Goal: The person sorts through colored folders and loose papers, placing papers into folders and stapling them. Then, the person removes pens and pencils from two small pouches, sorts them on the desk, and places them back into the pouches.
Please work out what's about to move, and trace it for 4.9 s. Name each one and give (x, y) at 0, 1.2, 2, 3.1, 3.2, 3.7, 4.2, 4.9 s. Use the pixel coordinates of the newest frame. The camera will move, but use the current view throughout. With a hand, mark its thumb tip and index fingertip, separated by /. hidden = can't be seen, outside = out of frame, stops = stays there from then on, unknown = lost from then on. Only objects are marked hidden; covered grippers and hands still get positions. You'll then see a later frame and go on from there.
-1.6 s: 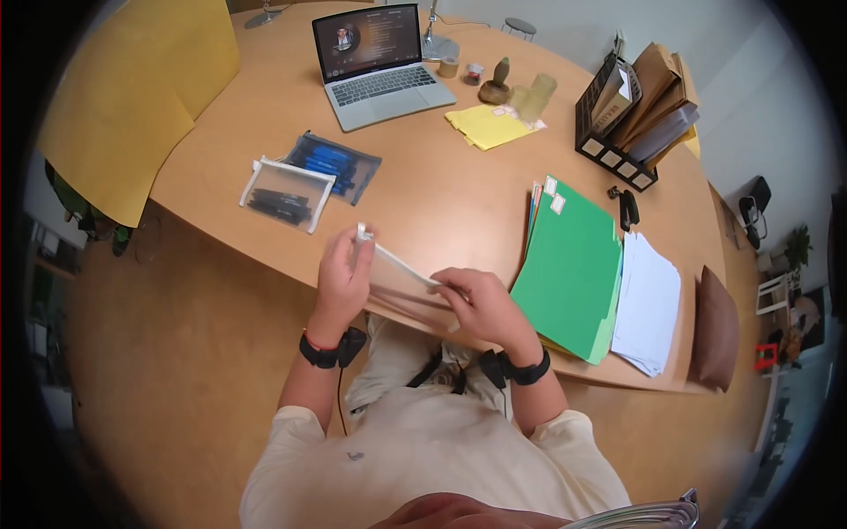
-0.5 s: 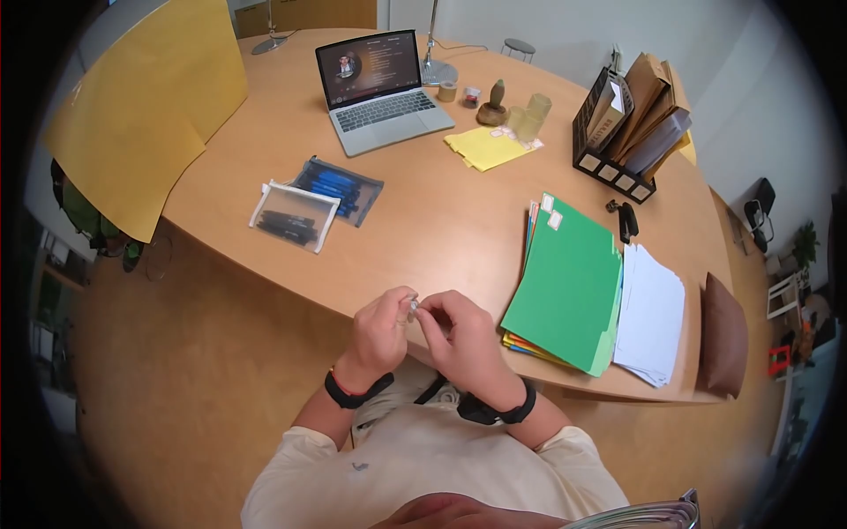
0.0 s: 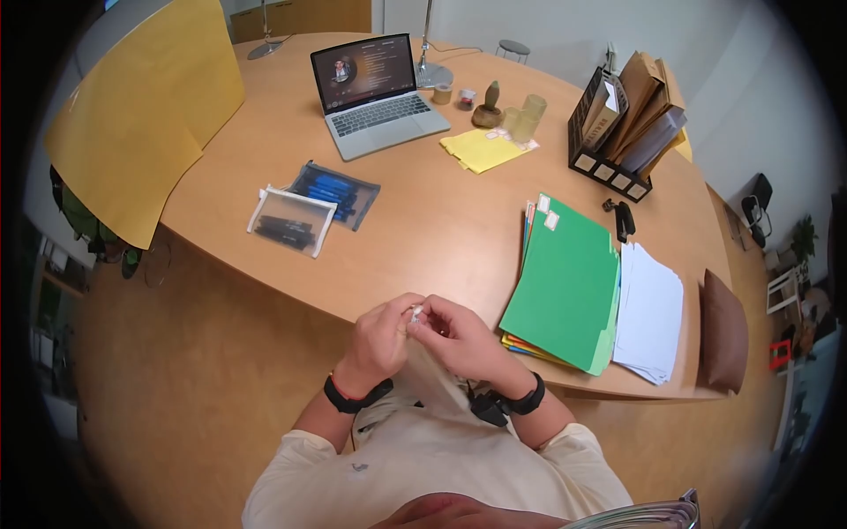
clear pouch with white zipper: (423, 354) (413, 327) (407, 329) (440, 307) (440, 304) (440, 294) (416, 285) (429, 278)
red pencils: hidden (413, 339) (411, 341) (417, 290) (419, 286) (418, 283) (423, 271) (443, 279)
left hand: (408, 312)/(416, 296) (368, 286)/(378, 278) (357, 290)/(365, 280) (383, 277)/(386, 271) (401, 303)/(403, 305) (392, 290)/(402, 293) (366, 276)/(366, 276) (377, 279)/(379, 281)
right hand: (413, 326)/(413, 323) (444, 325)/(439, 312) (438, 326)/(437, 319) (417, 316)/(421, 314) (418, 310)/(422, 310) (403, 316)/(402, 313) (413, 296)/(404, 309) (417, 294)/(405, 306)

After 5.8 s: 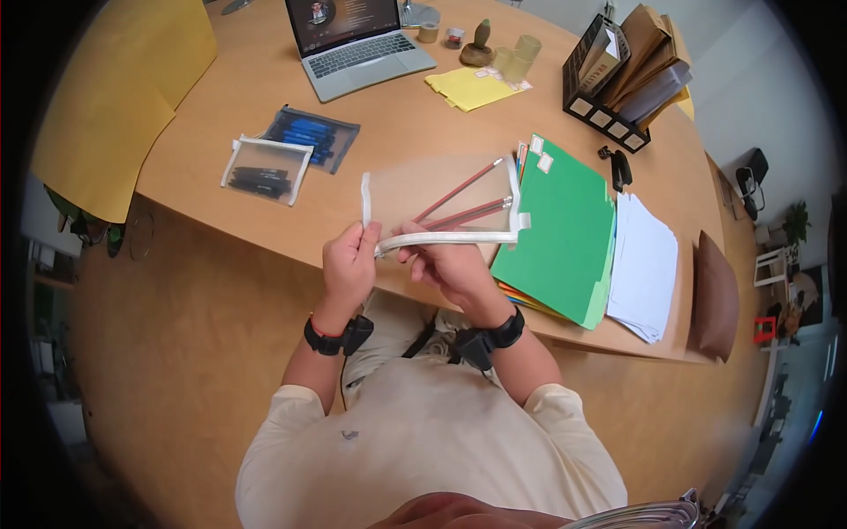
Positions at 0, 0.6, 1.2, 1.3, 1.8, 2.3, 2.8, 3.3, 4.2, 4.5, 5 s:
clear pouch with white zipper: (439, 205) (433, 211) (440, 203) (434, 199) (323, 186) (250, 200) (233, 201) (237, 196) (260, 196) stops
red pencils: (450, 216) (445, 208) (459, 211) (460, 214) (418, 219) (406, 141) (389, 113) (407, 115) stops
clear pouch with white zipper: (266, 169) (266, 169) (266, 169) (266, 169) (266, 169) (266, 169) (266, 169) (270, 169) (356, 211) (372, 212) (366, 229)
black pens: (261, 181) (261, 181) (261, 181) (261, 181) (261, 181) (261, 181) (261, 181) (268, 180) (355, 225) (372, 225) (369, 239)
left hand: (373, 223)/(374, 242) (396, 259)/(397, 267) (392, 251)/(401, 274) (383, 246)/(392, 271) (313, 228)/(334, 237) (258, 249)/(271, 238) (262, 221)/(272, 219) (268, 217)/(276, 219) (314, 202)/(310, 186) (318, 197)/(315, 179) (353, 218)/(353, 215)
right hand: (409, 223)/(396, 236) (430, 209)/(420, 221) (440, 212)/(427, 226) (452, 207)/(438, 219) (418, 242)/(415, 246) (415, 160)/(419, 160) (405, 122)/(409, 112) (293, 165)/(306, 139) (404, 203)/(406, 201) (433, 219)/(436, 205) (378, 219)/(372, 208)

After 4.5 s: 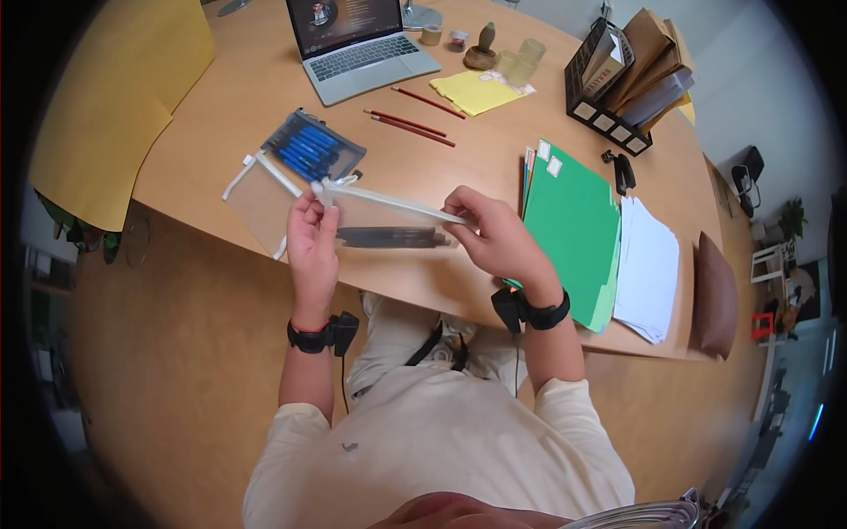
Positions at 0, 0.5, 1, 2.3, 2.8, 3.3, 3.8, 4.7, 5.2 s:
clear pouch with white zipper: (390, 224) (388, 243) (374, 231) (381, 241) (388, 245) (393, 251) (412, 265) (415, 231) (289, 217)
black pens: (390, 237) (392, 253) (375, 242) (388, 258) (386, 261) (402, 262) (405, 245) (410, 218) (410, 152)
left hand: (329, 207)/(325, 188) (369, 229)/(368, 226) (302, 216)/(310, 214) (340, 224)/(345, 222) (357, 230)/(361, 227) (367, 238)/(369, 233) (400, 266)/(404, 260) (373, 226)/(377, 223) (252, 222)/(262, 222)
right hand: (448, 229)/(451, 214) (397, 230)/(390, 219) (494, 212)/(490, 207) (416, 236)/(427, 230) (427, 247)/(435, 246) (419, 260)/(411, 244) (396, 264)/(387, 249) (398, 223)/(396, 215) (416, 166)/(420, 163)

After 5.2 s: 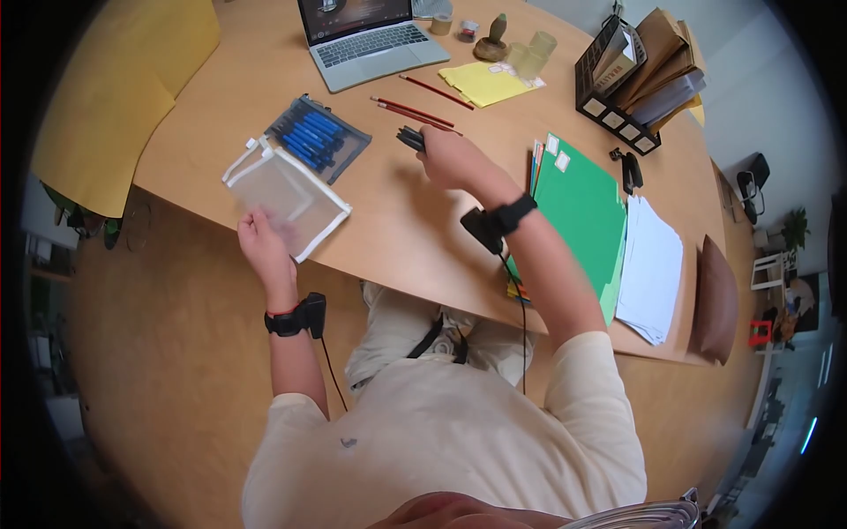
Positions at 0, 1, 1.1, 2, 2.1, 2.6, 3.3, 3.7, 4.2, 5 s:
clear pouch with white zipper: (291, 204) (261, 186) stops
black pens: (418, 140) (411, 98) (428, 105) stops
gray mesh zipper pouch: (319, 136) (319, 136) (319, 136) (393, 182) (396, 196) (408, 259) (399, 234) (411, 242) (408, 263) (394, 259)
blue pens: (312, 136) (312, 136) (312, 136) (390, 187) (393, 200) (406, 267) (397, 237) (409, 251) (406, 274) (396, 289)
left hand: (254, 208)/(263, 208) (248, 195)/(228, 193) (256, 202)/(236, 196) (271, 197)/(249, 189) (305, 196)/(287, 177) (368, 228)/(367, 219) (330, 219)/(329, 212) (348, 227)/(351, 217) (353, 227)/(357, 215) (384, 219)/(387, 208)
right hand: (423, 155)/(427, 152) (398, 102)/(405, 80) (373, 107)/(384, 83) (423, 190)/(424, 182) (432, 209)/(431, 199) (396, 232)/(388, 202) (477, 213)/(481, 212) (469, 223)/(458, 219) (424, 241)/(414, 234) (372, 255)/(365, 236)

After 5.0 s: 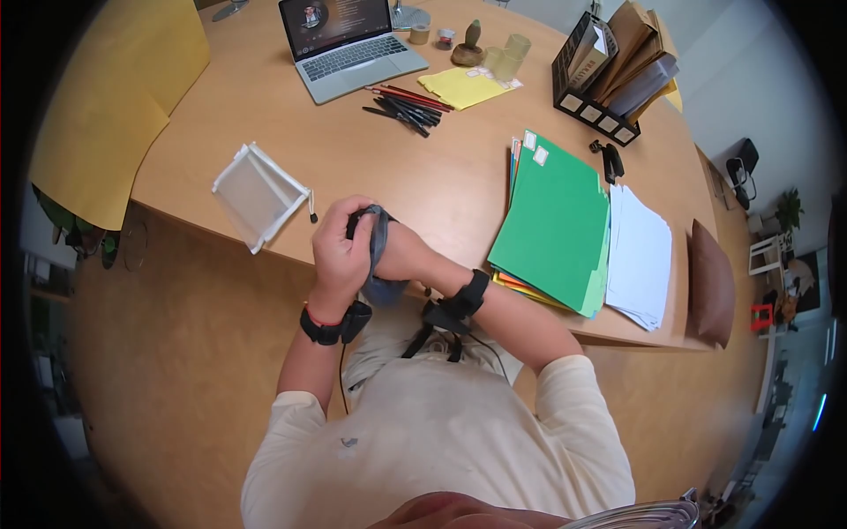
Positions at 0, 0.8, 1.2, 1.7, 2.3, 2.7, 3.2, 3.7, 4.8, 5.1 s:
gray mesh zipper pouch: (379, 254) (379, 249) (383, 247) (331, 207) (257, 193) (257, 187) (275, 169) stops
blue pens: (381, 282) (385, 257) (388, 264) (429, 192) (380, 133) (367, 126) (370, 135) (369, 138) (368, 130) (365, 126)
left hand: (367, 215)/(368, 205) (342, 237)/(329, 229) (366, 231)/(365, 226) (295, 202)/(295, 198) (227, 196)/(211, 194) (240, 198)/(222, 191) (249, 204)/(229, 198) (261, 200)/(237, 193) (306, 214)/(277, 193) (330, 221)/(300, 198)
right hand: (359, 253)/(352, 236) (383, 231)/(380, 232) (376, 227)/(372, 223) (436, 161)/(430, 166) (385, 141)/(388, 130) (362, 136)/(367, 120) (352, 150)/(376, 117) (348, 150)/(377, 117) (358, 154)/(369, 116) (355, 146)/(366, 109)

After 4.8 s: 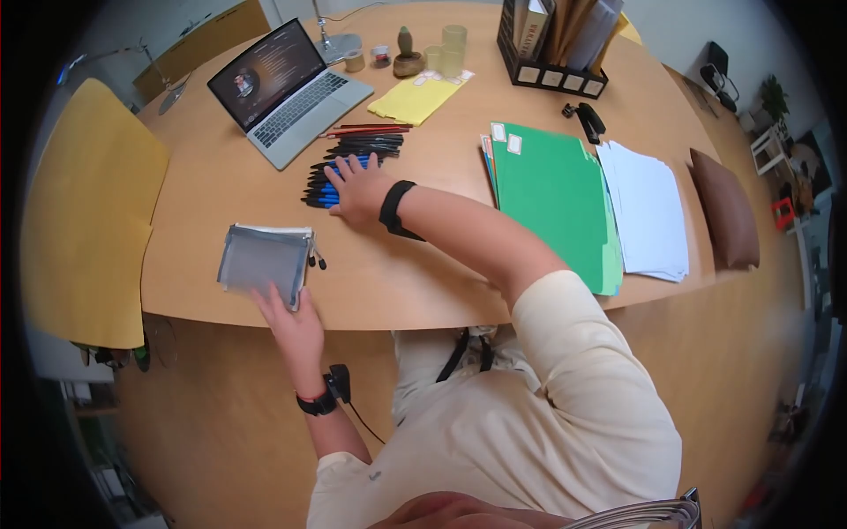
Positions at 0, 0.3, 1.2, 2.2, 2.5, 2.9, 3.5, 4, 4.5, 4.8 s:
green folder: (552, 202) (552, 202) (552, 202) (558, 214) (557, 214) (559, 214) (560, 220) (531, 215) stops
left hand: (304, 289)/(271, 277) (329, 286)/(294, 273) (328, 278)/(290, 266) (551, 294)/(529, 258) (544, 294)/(524, 259) (541, 289)/(523, 262) (520, 274)/(512, 278) (508, 277)/(498, 288) stops
right hand: (333, 211)/(331, 168) (328, 204)/(326, 161) (533, 131)/(519, 104) (596, 273)/(601, 255) (604, 271)/(607, 255) (608, 270)/(607, 258) (601, 269)/(616, 242) (598, 270)/(602, 257) (622, 255)/(638, 241) (626, 255)/(632, 250)

